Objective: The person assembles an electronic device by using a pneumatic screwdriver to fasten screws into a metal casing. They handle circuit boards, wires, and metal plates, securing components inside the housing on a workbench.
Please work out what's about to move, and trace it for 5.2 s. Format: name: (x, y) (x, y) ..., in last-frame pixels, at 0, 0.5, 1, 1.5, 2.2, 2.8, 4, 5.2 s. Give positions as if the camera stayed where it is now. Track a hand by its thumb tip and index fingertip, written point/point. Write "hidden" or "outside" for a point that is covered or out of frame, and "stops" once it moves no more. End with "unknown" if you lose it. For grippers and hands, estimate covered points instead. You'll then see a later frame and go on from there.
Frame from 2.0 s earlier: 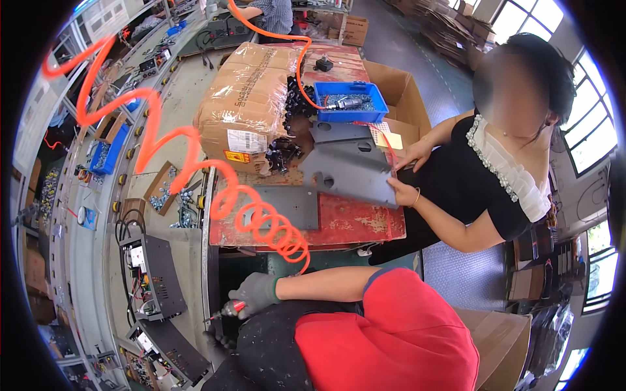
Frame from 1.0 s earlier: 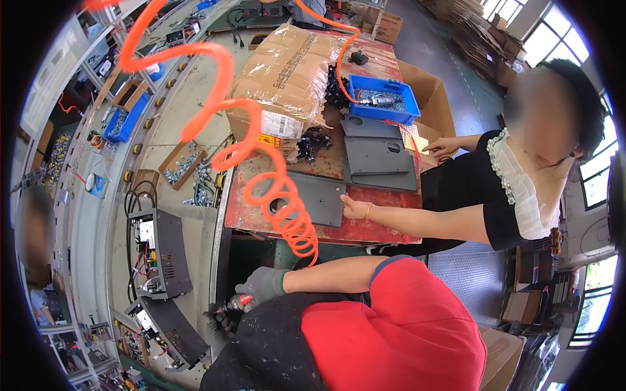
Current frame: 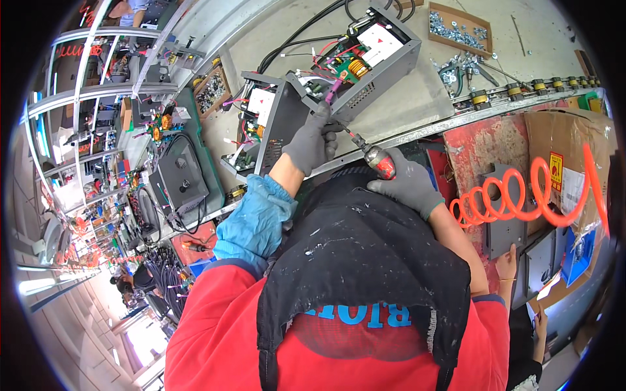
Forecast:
red pneumatic screwdriver: (379, 161) (369, 158) (365, 153) (373, 164) (380, 191) (379, 188) (376, 163) (395, 193)
open metal casing with white label: (362, 63) (359, 65) (361, 62) (361, 60) (357, 67) (357, 67) (357, 80) (365, 68)
left hand: (321, 102)/(337, 123) (329, 97)/(340, 117) (331, 96)/(340, 116) (325, 106)/(344, 124) (337, 140)/(347, 154) (343, 142)/(350, 147) (330, 114)/(340, 120) (326, 199)/(332, 183)
right hand: (371, 187)/(384, 154) (361, 184)/(377, 152) (361, 176)/(379, 147) (363, 189)/(388, 156) (375, 206)/(392, 180) (373, 202)/(390, 178) (369, 183)/(388, 160) (397, 204)/(407, 184)

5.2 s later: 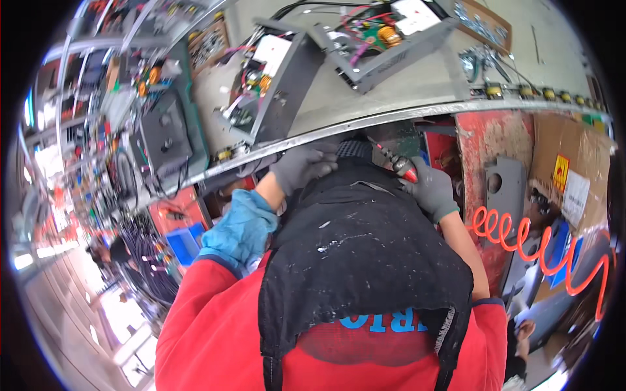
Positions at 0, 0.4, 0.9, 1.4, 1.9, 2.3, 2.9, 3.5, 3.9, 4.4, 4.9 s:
red pneumatic screwdriver: (404, 168) (375, 186) (407, 150) (476, 143) (492, 136) (506, 130) stops
open metal casing with white label: (386, 41) (386, 41) (386, 41) (386, 41) (386, 41) (394, 28) stops
open metal casing with white label: (271, 83) (271, 83) (271, 83) (269, 85) (260, 70) (294, 21) stops
left hand: (327, 168)/(334, 151) (323, 181)/(332, 178) (273, 167)/(283, 159) (240, 144)/(253, 145) (235, 117)/(254, 108) (268, 84)/(288, 86) (244, 105)/(233, 100) (261, 104)/(253, 97) (258, 102)/(253, 97) (258, 102)/(255, 99) (252, 106)/(248, 102)
right hand: (401, 181)/(414, 161) (389, 190)/(380, 177) (410, 156)/(405, 138) (480, 137)/(477, 132) (499, 110)/(495, 96) (332, 67)/(327, 35) (336, 62)/(332, 35) (328, 63)/(342, 45) (323, 62)/(339, 46) (329, 60)/(327, 38) (382, 20)/(372, 14)

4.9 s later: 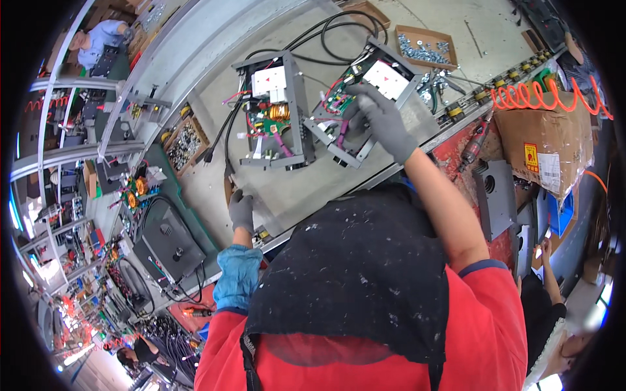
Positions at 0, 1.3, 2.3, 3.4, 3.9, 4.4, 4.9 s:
open metal casing with white label: (274, 109) (274, 109) (315, 82) hidden hidden hidden hidden
grey pallet board: (308, 117) (308, 125) (343, 83) hidden hidden hidden (501, 16)
green pallet board: (176, 225) (176, 225) (176, 225) (176, 225) (165, 233) (171, 228) (205, 201)
cardboard tray of black screws: (230, 188) (232, 197) (250, 188) stops
left hand: (247, 196)/(241, 191) (225, 172)/(202, 168) (288, 153)/(281, 139) (244, 245)/(240, 244) (199, 275)/(195, 269) (207, 265)/(203, 262) (248, 238)/(245, 240)
right hand: (358, 99)/(346, 93) (446, 139)/(438, 128) (426, 157)/(426, 152) (326, 164)/(323, 159) (238, 255)/(225, 251) (246, 248)/(233, 244) (295, 215)/(281, 211)

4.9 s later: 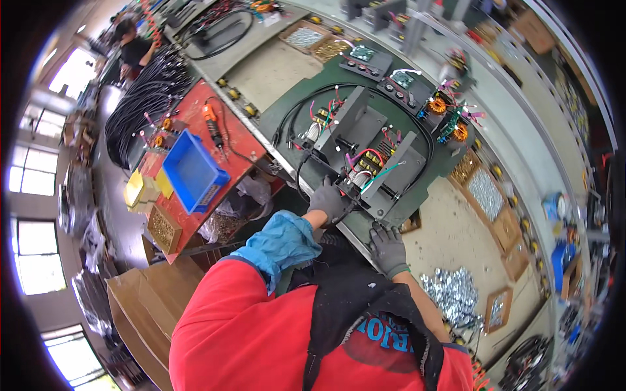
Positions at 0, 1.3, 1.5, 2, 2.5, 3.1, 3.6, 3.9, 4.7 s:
red pneumatic screwdriver: (444, 361) (444, 361) (444, 361) (444, 361) (437, 355) (492, 339) (458, 304) (454, 307) (412, 323)
green pallet board: (367, 142) (446, 234) (444, 238) (445, 244) stops
cardboard tray of black screws: (410, 221) (377, 186) (366, 176) (365, 159) (365, 165) (386, 178) stops
metal chassis with coil and power cord: (340, 125) (340, 125) (340, 125) (340, 125) (340, 125) (340, 125) (340, 125) (340, 125) (425, 238)
left hand: (343, 201)/(334, 194) (364, 171)/(362, 166) (349, 154)/(347, 150) (366, 188)/(368, 176) (354, 163)/(357, 162) (403, 190)/(405, 193) (459, 234)/(455, 249) (458, 239)/(452, 253) (459, 263)/(468, 271)
right hand: (372, 245)/(373, 230) (420, 327)/(435, 324) (421, 324)/(434, 322) (422, 335)/(434, 331) (436, 353)/(438, 350) (481, 343)/(497, 338) (433, 309)/(445, 298) (430, 313)/(432, 302) (386, 318)/(396, 318)

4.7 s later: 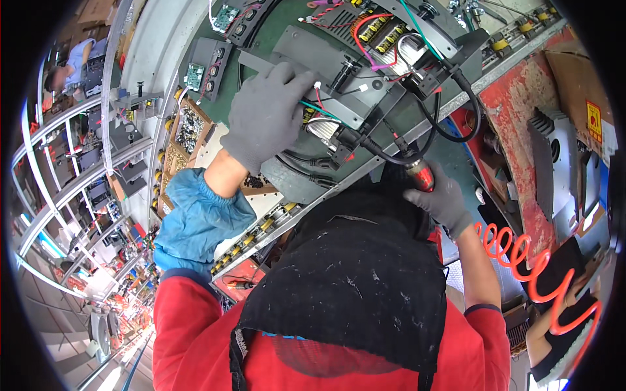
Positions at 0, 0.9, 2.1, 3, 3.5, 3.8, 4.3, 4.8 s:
red pneumatic screwdriver: (418, 170) (417, 150) (346, 232) (429, 190) (429, 171) (428, 169) (434, 187) (376, 223)
metal chassis with coil and power cord: (323, 98) (313, 97) (297, 111) (323, 93) (324, 84) (321, 85) (320, 98) (320, 98)
left hand: (295, 104)/(314, 78) (304, 110)/(336, 93) (287, 155)/(313, 155) (346, 96)/(335, 85) (362, 92)/(355, 86) (364, 95)/(355, 89) (327, 91)/(329, 78) (302, 141)/(326, 137)
right hand: (406, 196)/(424, 165) (417, 175)/(429, 152) (364, 250)/(386, 205) (410, 224)/(429, 183) (423, 198)/(442, 160) (426, 194)/(443, 160) (418, 211)/(447, 167) (382, 240)/(407, 191)

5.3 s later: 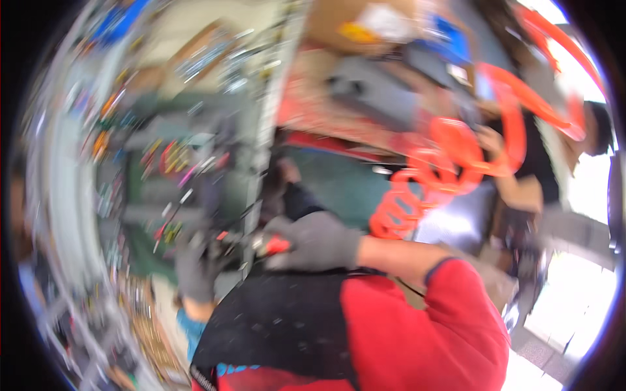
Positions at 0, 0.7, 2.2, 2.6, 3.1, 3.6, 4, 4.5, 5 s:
red pneumatic screwdriver: (269, 244) (318, 180) (322, 152) (289, 146) (283, 147) (286, 142) (283, 141) (279, 139) (293, 146)
metal chassis with coil and power cord: (186, 156) (186, 156) (186, 156) (190, 135) (193, 140) (194, 137) (191, 136) (189, 137) (176, 139)
left hand: (207, 237)/(211, 227) (260, 126)/(265, 133) (225, 195)/(237, 199) (182, 168)/(177, 153) (180, 157)/(182, 135) (184, 154)/(191, 134) (186, 152)/(191, 134) (184, 148)/(185, 135) (178, 166)/(190, 157)
right hand: (276, 265)/(274, 234) (317, 199)/(330, 173) (323, 183)/(323, 143) (294, 166)/(295, 142) (287, 165)/(287, 139) (292, 160)/(287, 131) (291, 155)/(288, 130) (286, 154)/(283, 125) (296, 167)/(299, 136)

